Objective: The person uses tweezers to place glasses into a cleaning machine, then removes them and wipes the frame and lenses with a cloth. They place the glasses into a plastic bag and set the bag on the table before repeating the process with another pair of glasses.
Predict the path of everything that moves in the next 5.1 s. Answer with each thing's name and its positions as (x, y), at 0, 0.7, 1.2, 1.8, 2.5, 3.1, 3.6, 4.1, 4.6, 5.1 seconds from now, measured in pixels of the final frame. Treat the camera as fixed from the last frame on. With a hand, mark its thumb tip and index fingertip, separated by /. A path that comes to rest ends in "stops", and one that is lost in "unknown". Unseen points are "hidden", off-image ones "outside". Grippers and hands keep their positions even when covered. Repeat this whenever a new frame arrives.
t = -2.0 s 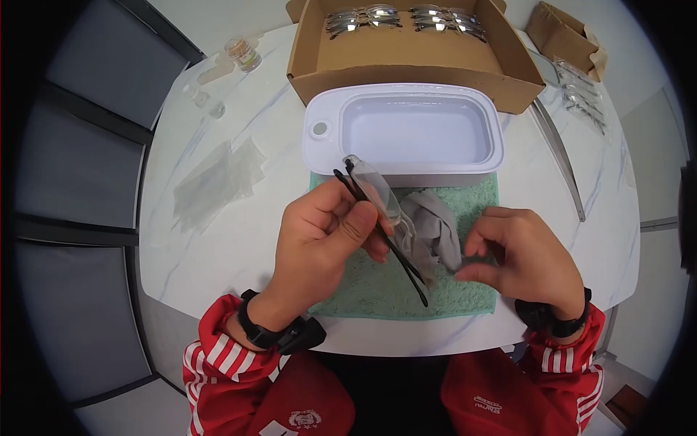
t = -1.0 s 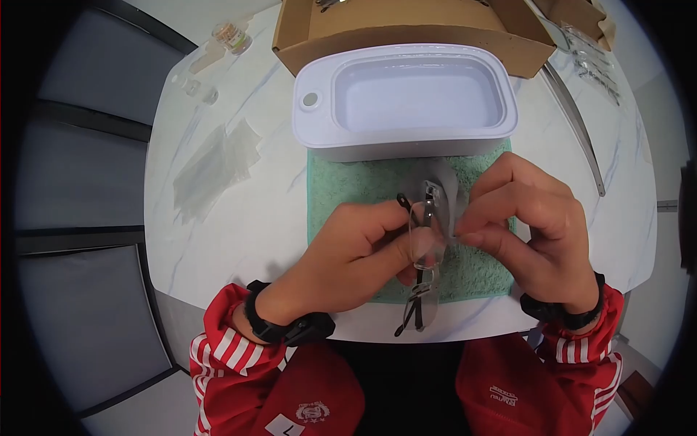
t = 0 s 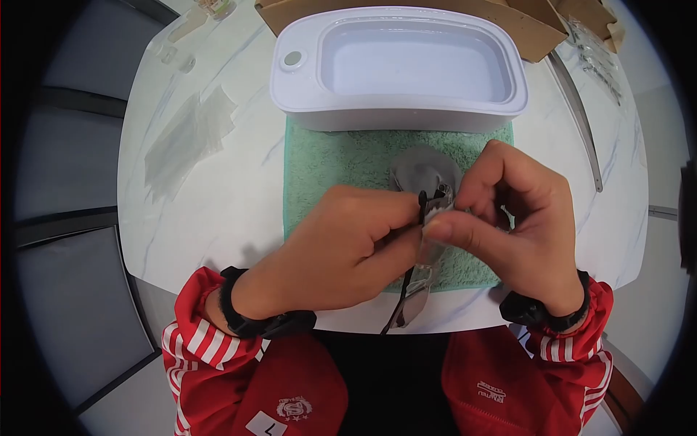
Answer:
rimless glasses with black temples: (420, 259) (417, 252) (417, 251) (386, 228) (398, 272) (347, 301) (373, 289) (345, 269) (340, 128) (368, 46)
grey cleaning cloth: (427, 180) (428, 185) (437, 188) (431, 197) (416, 200) stops
left hand: (415, 234)/(411, 242) (416, 233)/(413, 240) (414, 239)/(418, 233) (387, 208)/(399, 206) (399, 261)/(392, 251) (148, 148)/(187, 142) (164, 197)/(183, 162) (226, 287)/(194, 273) (281, 262)/(305, 227) (210, 170)/(273, 103)
right hand: (435, 239)/(471, 215) (441, 233)/(483, 199) (472, 193)/(468, 183) (480, 200)/(477, 200) (462, 259)/(447, 248) (457, 272)/(447, 258) (522, 214)/(504, 174) (583, 272)/(534, 194) (500, 166)/(459, 179) (495, 149)/(445, 146)

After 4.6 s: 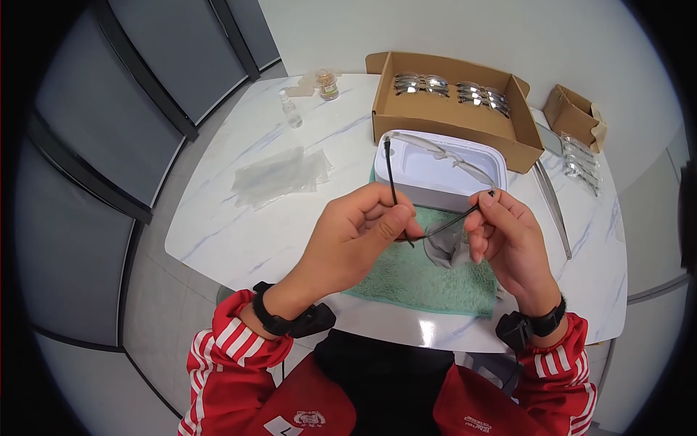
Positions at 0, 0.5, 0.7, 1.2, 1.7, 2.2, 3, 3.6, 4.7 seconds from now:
rimless glasses with black temples: (438, 174) (450, 151) (452, 155) (411, 250) (391, 266) (414, 279) (421, 267) (419, 259) (433, 259)
grey cleaning cloth: (445, 244) (445, 244) (445, 244) (445, 244) (437, 242) (443, 234) (441, 247) (444, 245) (446, 227)
left hand: (407, 215)/(411, 213) (396, 169)/(412, 161) (397, 157)/(417, 156) (412, 204)/(407, 220) (404, 232)/(397, 245) (426, 246)/(421, 258) (412, 243)/(413, 247) (410, 237)/(411, 241) (434, 236)/(431, 237)
right hand: (488, 197)/(473, 206) (487, 196)/(468, 196) (477, 202)/(455, 200) (487, 238)/(485, 242) (455, 247)/(454, 239) (446, 261)/(444, 253) (454, 255)/(452, 247) (462, 232)/(457, 226) (453, 247)/(454, 236)

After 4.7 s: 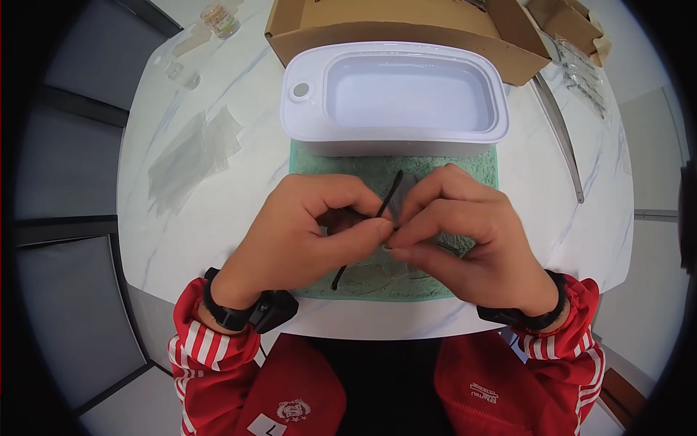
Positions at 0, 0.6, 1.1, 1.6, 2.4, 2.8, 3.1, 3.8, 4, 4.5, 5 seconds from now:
rimless glasses with black temples: (381, 267) (374, 264) (367, 272) (327, 324) (361, 282) (390, 279) (379, 260) (388, 256) (384, 251) (377, 244) (381, 235)
grey cleaning cloth: (401, 202) (400, 207) (395, 226) (373, 259) (379, 256) (394, 259) (396, 234) (403, 212) (400, 224) (390, 215) (398, 213)
left hand: (380, 231)/(377, 228) (365, 238)/(365, 232) (347, 256)/(351, 251) (325, 264)/(329, 264) (359, 236)/(361, 238) (379, 232)/(375, 235) (371, 220)/(373, 222) (381, 236)/(381, 237) (374, 226)/(375, 226) (340, 175)/(345, 197) (344, 172)/(351, 192)
right hand: (411, 246)/(409, 239) (415, 248)/(419, 244) (423, 234)/(423, 229) (400, 241)/(397, 233) (412, 245)/(406, 228) (411, 242)/(418, 238) (425, 238)/(429, 231) (421, 245)/(421, 232) (432, 235)/(433, 223) (444, 211)/(436, 198) (450, 200)/(442, 186)

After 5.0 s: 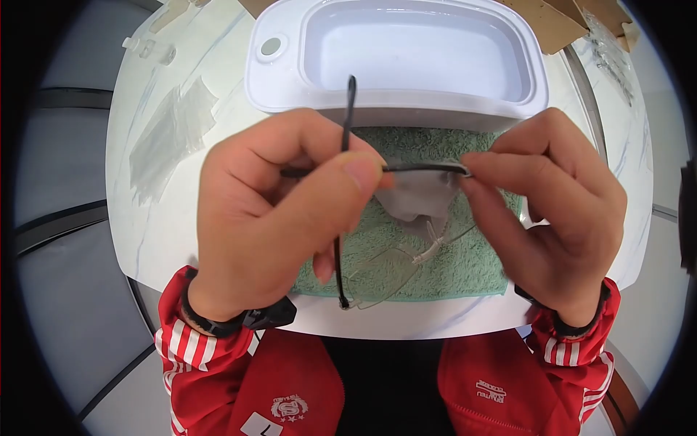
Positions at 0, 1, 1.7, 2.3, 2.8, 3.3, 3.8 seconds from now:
rimless glasses with black temples: (401, 234) (423, 240) (386, 275) (385, 247) (402, 186) (429, 180) (361, 151)
grey cleaning cloth: (418, 196) (432, 188) (433, 181) (422, 202) stops
left hand: (346, 140)/(356, 170) (320, 137)/(332, 170) (383, 203)/(366, 217) (151, 106)/(196, 141) (196, 92)/(264, 109) (353, 169)/(355, 179) (347, 138)/(359, 154)
right hand: (490, 184)/(487, 166) (504, 175)/(504, 161) (465, 209)/(458, 195) (502, 206)/(514, 188) (501, 210)/(486, 170) (467, 213)/(471, 204) (495, 168)/(486, 164)

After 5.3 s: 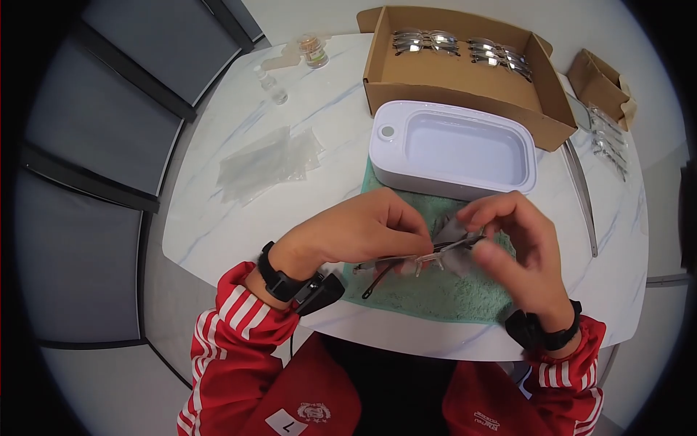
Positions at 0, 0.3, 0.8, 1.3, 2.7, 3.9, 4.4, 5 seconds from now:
rimless glasses with black temples: (419, 259) (417, 271) (421, 262) (448, 217) (476, 221) (466, 238) (469, 208) (456, 185)
clear plastic bag: hidden hidden hidden (281, 152) (418, 223) (455, 236) (472, 211) (456, 183)
left hand: (428, 247)/(423, 262) (431, 262)/(423, 274) (400, 205)/(398, 219) (275, 147)/(271, 135) (406, 226)/(401, 206) (454, 237)/(451, 228) (432, 228)/(437, 204) (395, 152)/(408, 151)
right hand: (474, 238)/(479, 231) (445, 289)/(456, 273) (454, 282)/(466, 270) (486, 239)/(460, 221) (503, 238)/(492, 207) (457, 256)/(464, 218) (539, 195)/(533, 200) (524, 193)/(522, 198)

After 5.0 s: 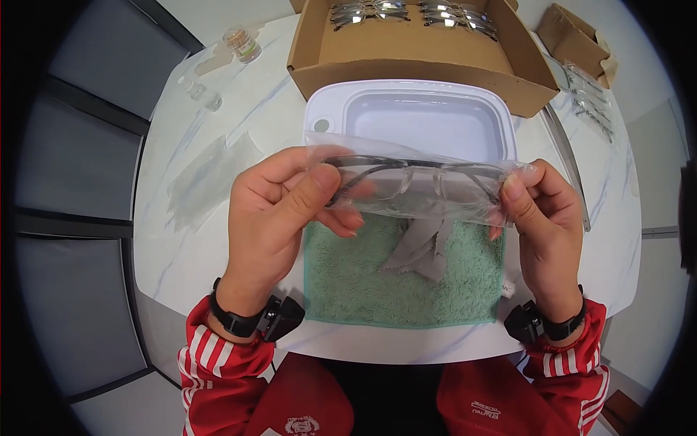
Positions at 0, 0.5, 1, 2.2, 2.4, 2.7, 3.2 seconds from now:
rimless glasses with black temples: (416, 185) (423, 189) (428, 195) (596, 140) (596, 136) stops
clear plastic bag: (416, 183) (422, 192) (423, 196) (596, 140) (596, 136) stops
left hand: (321, 163)/(347, 151) (324, 172)/(344, 156) (336, 178)/(353, 161) (336, 186)/(357, 183) (331, 188)/(354, 182) (329, 188)/(352, 182) unknown
right hand: (508, 186)/(505, 192) (521, 187)/(506, 192) (525, 181)/(499, 179) (616, 149)/(623, 133) (606, 148)/(611, 118) (611, 142)/(602, 105) (611, 142)/(602, 108)

